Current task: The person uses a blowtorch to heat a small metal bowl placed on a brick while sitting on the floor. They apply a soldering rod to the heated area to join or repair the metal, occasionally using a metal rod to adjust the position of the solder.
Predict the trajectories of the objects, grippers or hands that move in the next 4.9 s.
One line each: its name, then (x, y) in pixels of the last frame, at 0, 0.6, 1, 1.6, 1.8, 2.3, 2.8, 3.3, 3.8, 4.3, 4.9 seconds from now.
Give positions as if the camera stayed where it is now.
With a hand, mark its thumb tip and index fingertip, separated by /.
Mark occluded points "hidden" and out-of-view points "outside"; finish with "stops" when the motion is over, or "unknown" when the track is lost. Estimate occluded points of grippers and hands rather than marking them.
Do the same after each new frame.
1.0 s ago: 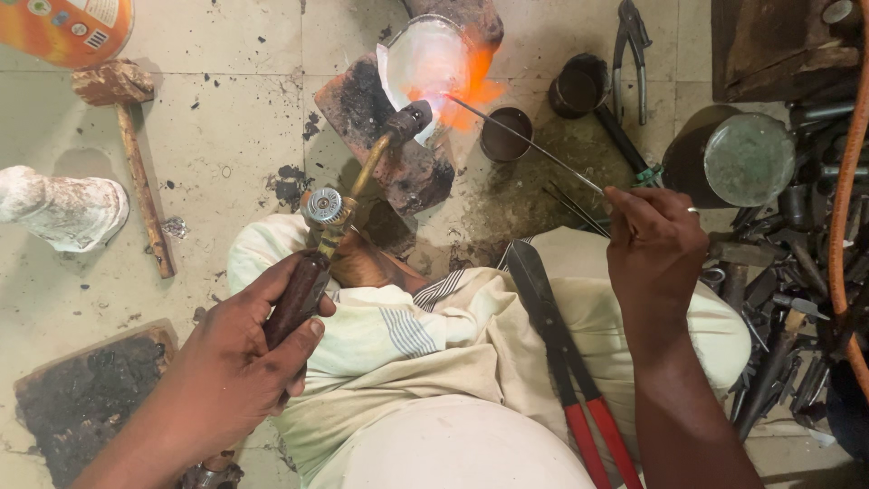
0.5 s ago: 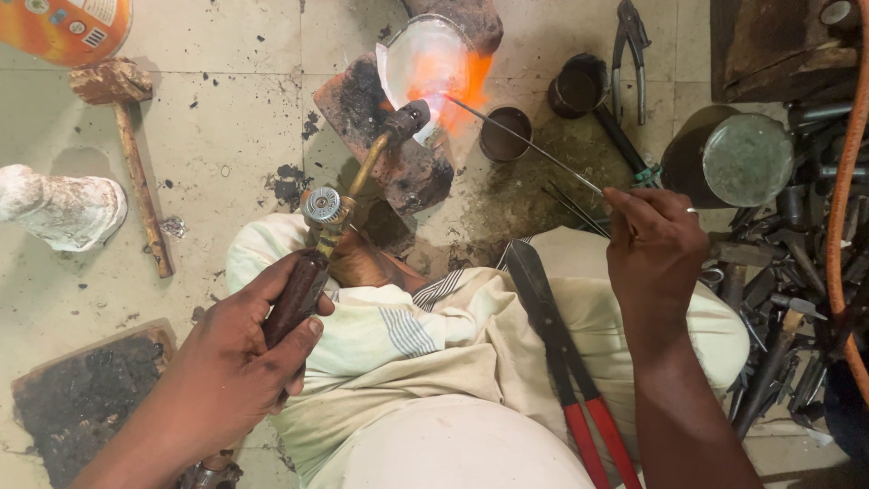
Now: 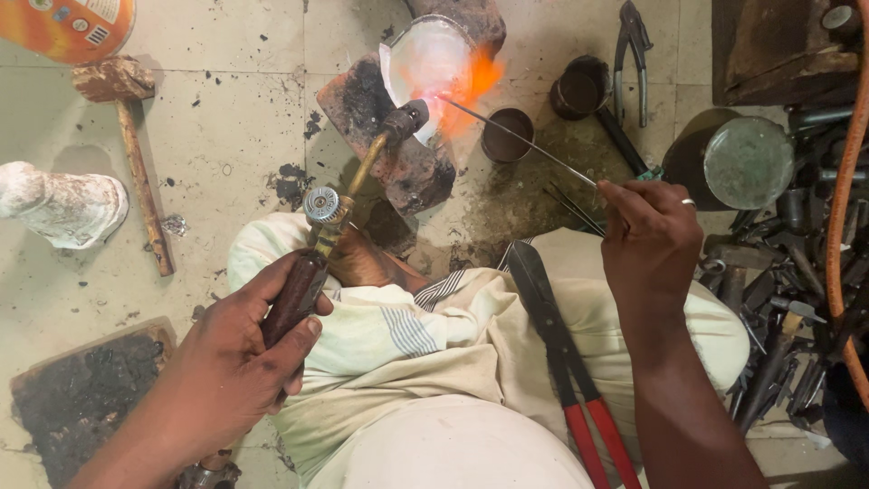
brass blowtorch with dark handle: (320, 246) (317, 246) (317, 246) (317, 246) (318, 246) (291, 236) (317, 246) stops
left hand: (318, 327)/(324, 291) (316, 325)/(325, 285) (314, 325)/(320, 295) (313, 326)/(320, 288) (313, 326)/(321, 288) (296, 317)/(299, 285) (316, 322)/(323, 286) (316, 320)/(318, 278) (318, 322)/(325, 287) (317, 322)/(322, 276) (318, 322)/(324, 274)

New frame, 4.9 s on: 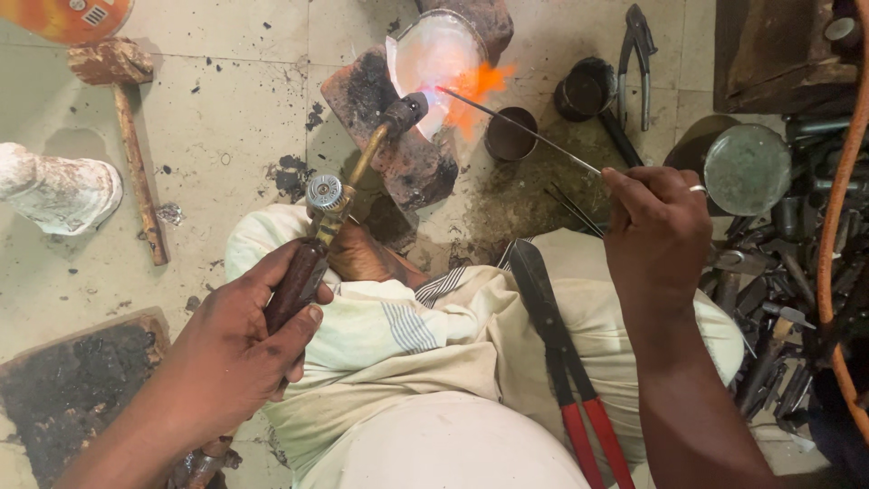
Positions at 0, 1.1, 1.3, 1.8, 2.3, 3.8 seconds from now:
brass blowtorch with dark handle: (322, 235) (276, 219) (323, 244) (327, 242) (299, 222) (329, 243)
thin metal rod: (521, 129) (543, 144) (533, 145) (531, 146) (542, 141) (526, 132)
left hand: (318, 314)/(325, 266) (286, 308)/(293, 274) (321, 321)/(326, 291) (325, 319)/(333, 286) (302, 308)/(309, 276) (326, 318)/(334, 269)
right hand: (616, 187)/(608, 179) (625, 215)/(626, 200) (616, 216)/(615, 202) (611, 213)/(610, 200) (620, 211)/(621, 196) (625, 187)/(616, 184)

